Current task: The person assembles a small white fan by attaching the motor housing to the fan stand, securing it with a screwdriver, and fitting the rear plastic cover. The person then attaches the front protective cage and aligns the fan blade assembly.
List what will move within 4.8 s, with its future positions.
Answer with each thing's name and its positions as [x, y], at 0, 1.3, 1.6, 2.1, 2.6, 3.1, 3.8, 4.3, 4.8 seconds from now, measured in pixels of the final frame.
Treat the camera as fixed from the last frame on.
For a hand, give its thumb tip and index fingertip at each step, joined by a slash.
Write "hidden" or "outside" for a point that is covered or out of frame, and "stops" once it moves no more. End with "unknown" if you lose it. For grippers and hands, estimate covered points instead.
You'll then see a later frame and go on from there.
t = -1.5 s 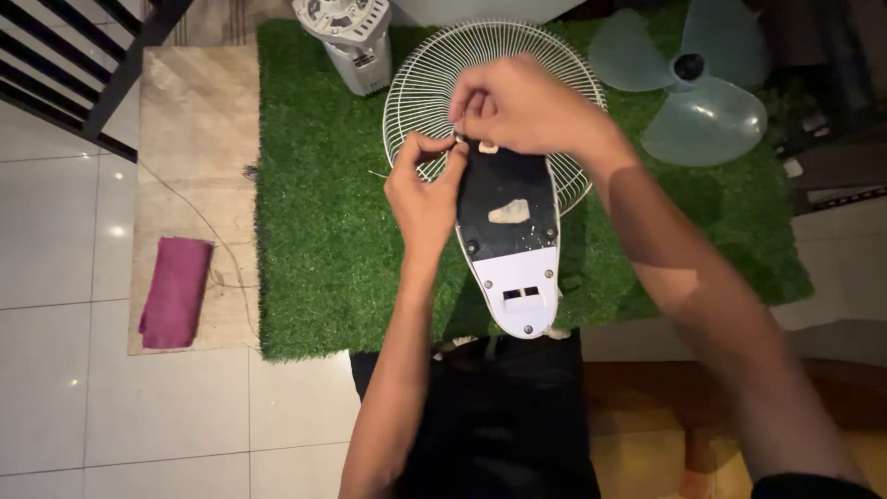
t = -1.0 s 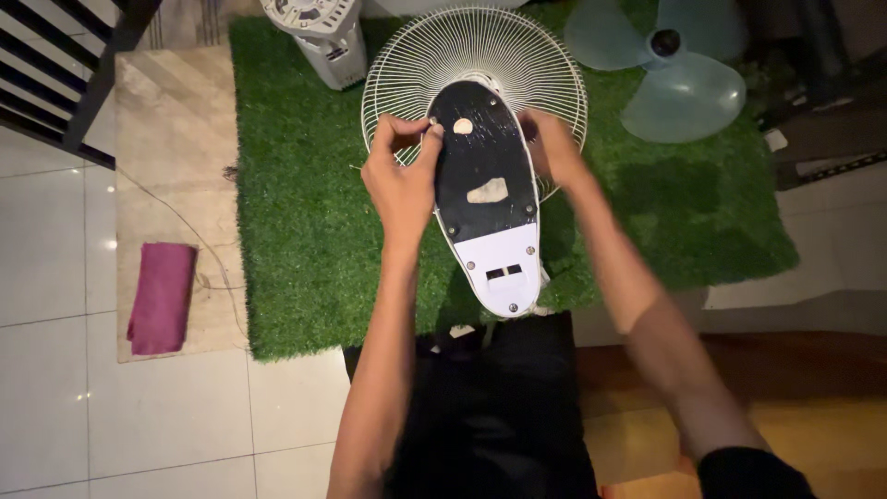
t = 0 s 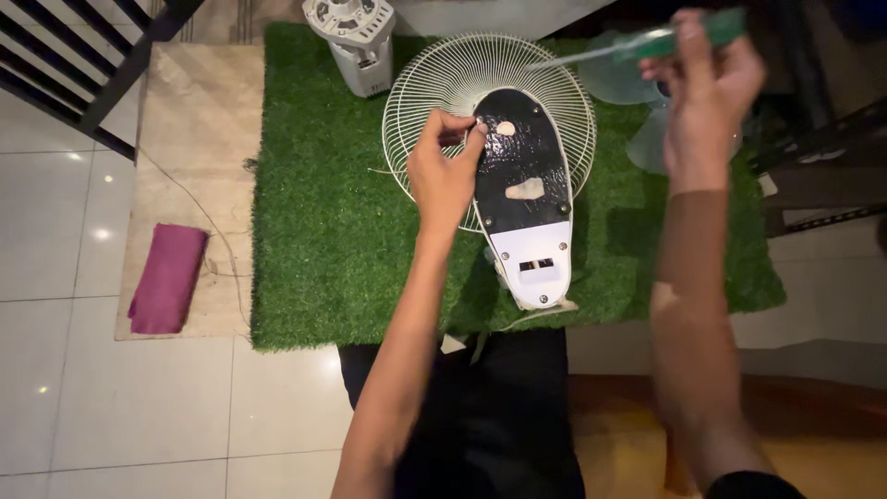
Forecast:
green-handled screwdriver: [649, 44] [556, 62] [552, 64] [528, 65] [525, 53] [530, 53] [531, 59] [519, 55] [526, 54]
right hand: [684, 23]/[679, 21] [568, 43]/[573, 36] [563, 44]/[570, 37] [521, 65]/[548, 11] [526, 43]/outside [542, 34]/outside [536, 37]/[568, 10] [530, 27]/[579, 36] [536, 31]/[564, 14]

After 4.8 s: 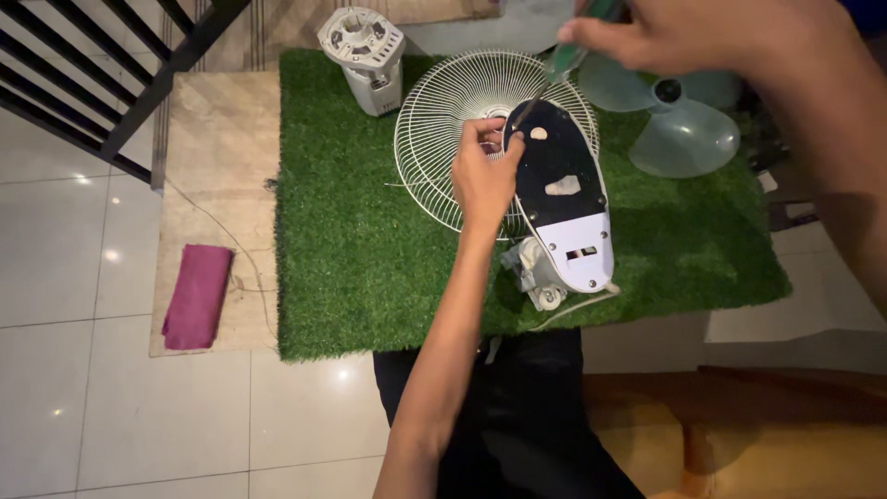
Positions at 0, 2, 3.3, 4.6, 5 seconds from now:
green-handled screwdriver: [563, 61] [540, 67] [552, 67] [551, 72] [548, 63]
right hand: [575, 40]/[596, 23] [557, 56]/[575, 52] [550, 35]/[566, 39] [554, 60]/[602, 42] [557, 42]/[582, 37]

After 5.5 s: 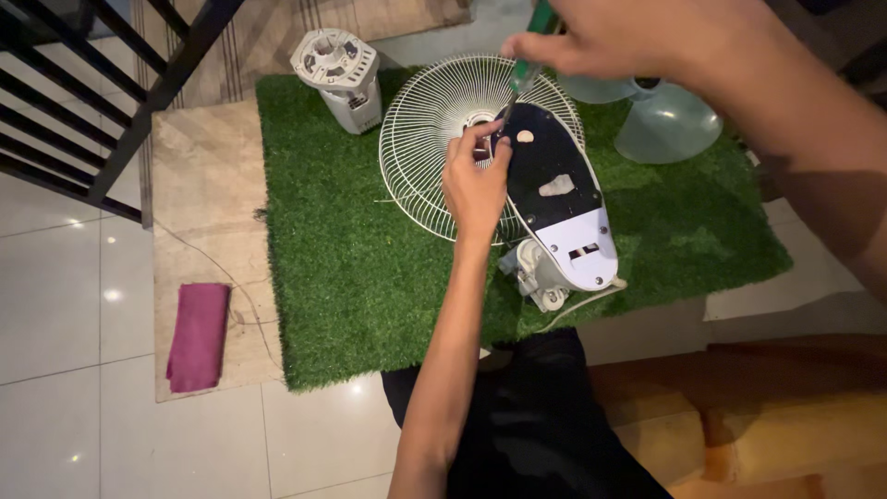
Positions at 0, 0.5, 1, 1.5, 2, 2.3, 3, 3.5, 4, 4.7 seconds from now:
green-handled screwdriver: [525, 67] [532, 70] [531, 69] [518, 71] [504, 70] [502, 71] [506, 72] [504, 70] [507, 70] [527, 76]
right hand: [518, 59]/[549, 18] [527, 61]/[563, 11] [538, 61]/[551, 35] [516, 65]/[520, 40] [508, 73]/[493, 35] [503, 60]/[517, 47] [498, 80]/[505, 41] [509, 69]/[503, 31] [514, 77]/[526, 43] [520, 49]/[546, 23]

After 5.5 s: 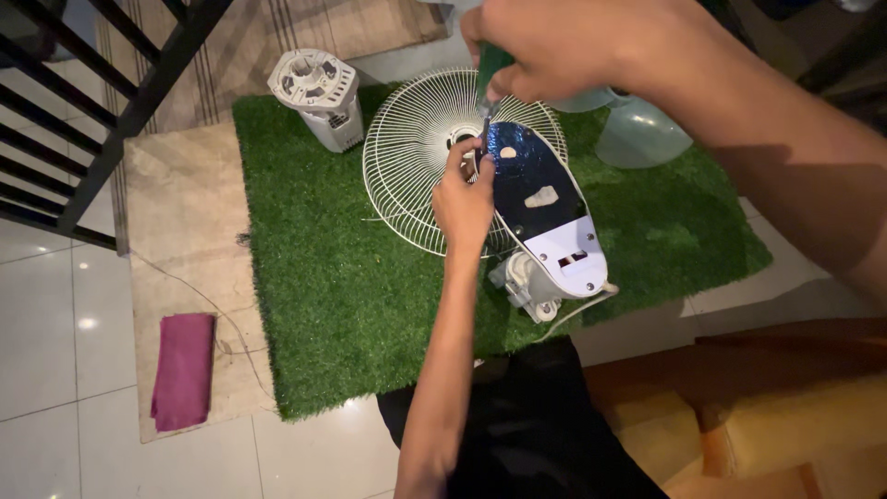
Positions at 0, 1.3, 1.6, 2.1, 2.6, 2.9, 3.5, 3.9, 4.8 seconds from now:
white fan stand with motor: [541, 218] [551, 217] [557, 216] [551, 220] [544, 216] [538, 221] [535, 229] [543, 229] [492, 252]
green-handled screwdriver: [491, 89] [598, 105] [560, 172] [566, 170] [571, 155] [605, 155] [606, 219] [594, 231] [605, 225]
left hand: [490, 158]/[476, 142] [501, 149]/[485, 146] [504, 146]/[490, 143] [498, 155]/[489, 148] [495, 172]/[478, 138] [487, 177]/[469, 142] [487, 184]/[471, 148] [494, 185]/[477, 147] [454, 200]/[454, 170]
right hand: [493, 97]/[492, 55] [645, 95]/[645, 104] [615, 171]/[605, 177] [620, 180]/[608, 179] [647, 180]/[613, 178] [664, 194]/[642, 179] [604, 242]/[611, 236] [588, 259]/[604, 243] [556, 280]/[554, 282]

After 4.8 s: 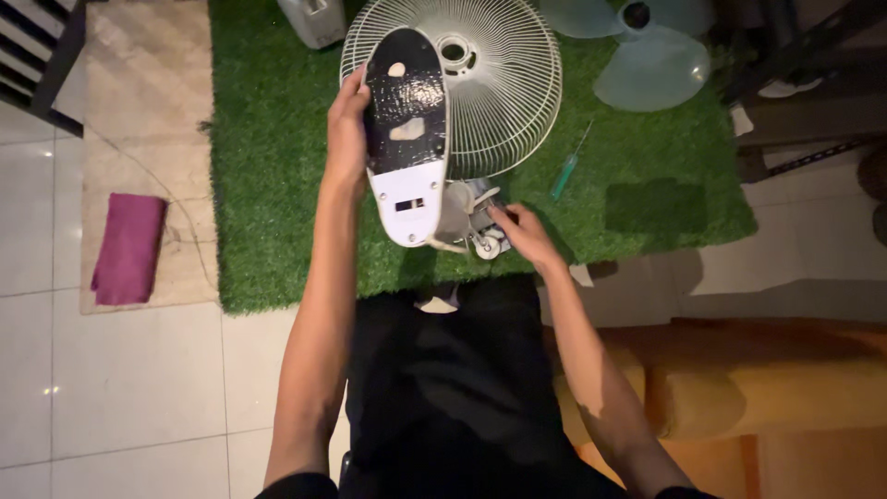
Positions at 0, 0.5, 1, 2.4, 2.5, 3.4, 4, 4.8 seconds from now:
white fan stand with motor: [420, 166] [370, 231] [341, 257] [322, 261] [314, 260] [294, 216] [255, 221] [258, 231]
left hand: [363, 92]/[373, 62] [301, 134]/[317, 125] [256, 173]/[297, 173] [261, 212]/[249, 196] [247, 218]/[239, 200] [243, 249]/[256, 230] [225, 164]/[192, 107] [293, 160]/[248, 96]
right hand: [492, 212]/[497, 218] [465, 228]/[475, 214] [441, 220]/[464, 213] [411, 224]/[435, 195] [399, 221]/[425, 186] [288, 184]/[265, 107] [291, 191]/[262, 116] [292, 210]/[269, 116]

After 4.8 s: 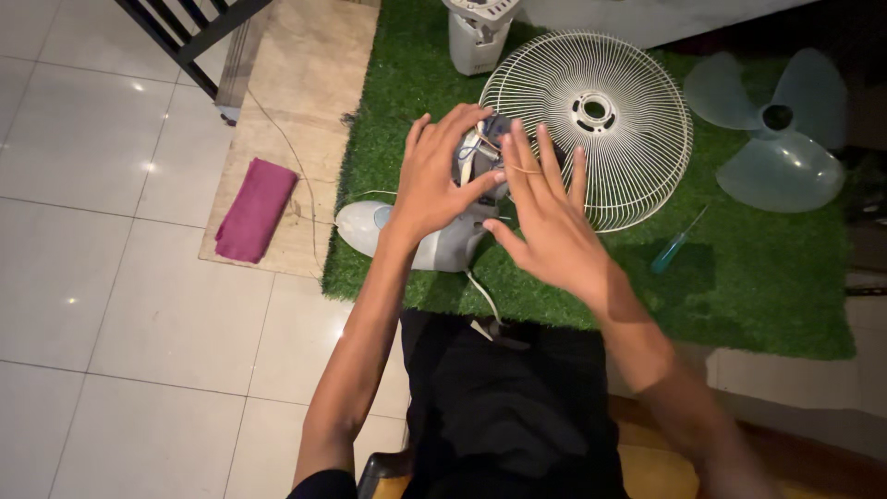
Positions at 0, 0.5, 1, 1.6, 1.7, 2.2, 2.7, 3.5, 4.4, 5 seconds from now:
white fan stand with motor: [446, 236] [453, 242] [463, 226] [443, 228] [440, 231] [432, 230] [430, 226] [441, 223] [437, 216] [434, 185]
left hand: [502, 178]/[485, 111] [508, 156]/[505, 132] [480, 144]/[488, 132] [436, 237]/[436, 127] [432, 242]/[432, 136] [428, 248]/[424, 149] [439, 240]/[420, 153] [449, 237]/[413, 156] [437, 183]/[395, 120] [438, 172]/[394, 109]
right hand: [487, 224]/[510, 136] [493, 202]/[518, 131] [517, 220]/[570, 165] [477, 229]/[494, 155] [472, 239]/[485, 152] [467, 257]/[459, 182] [446, 244]/[447, 213] [441, 245]/[446, 202] [449, 224]/[447, 194] [516, 38]/[517, 24]

